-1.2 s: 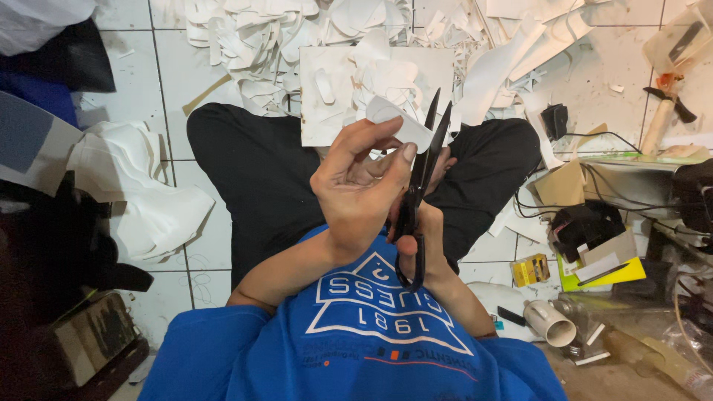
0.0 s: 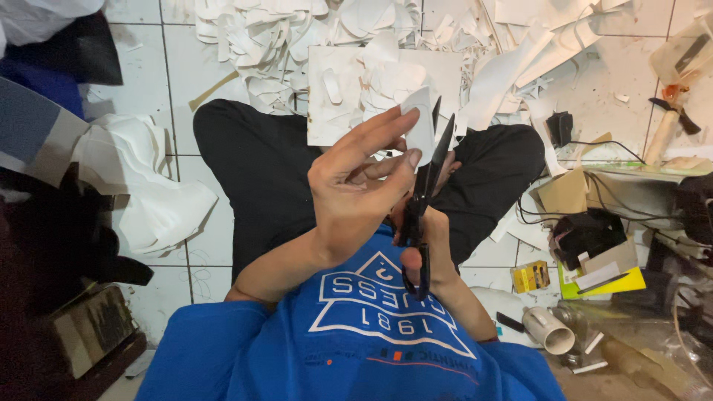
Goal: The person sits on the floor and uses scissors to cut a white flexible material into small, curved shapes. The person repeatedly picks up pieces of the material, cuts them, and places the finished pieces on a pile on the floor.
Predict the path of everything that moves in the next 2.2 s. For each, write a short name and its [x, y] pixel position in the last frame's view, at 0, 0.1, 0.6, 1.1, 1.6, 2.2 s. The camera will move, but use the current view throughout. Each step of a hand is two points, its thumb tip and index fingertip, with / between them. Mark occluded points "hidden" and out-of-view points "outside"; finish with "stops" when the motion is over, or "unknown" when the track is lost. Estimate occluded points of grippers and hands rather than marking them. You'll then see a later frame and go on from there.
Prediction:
small white material piece: [419, 125] [421, 124] [424, 118] [430, 139] [428, 149] [416, 156]
left hand: [417, 158]/[407, 121] [415, 157]/[410, 119] [414, 152]/[411, 108] [416, 164]/[425, 118] [422, 143]/[415, 143] [418, 149]/[415, 147]

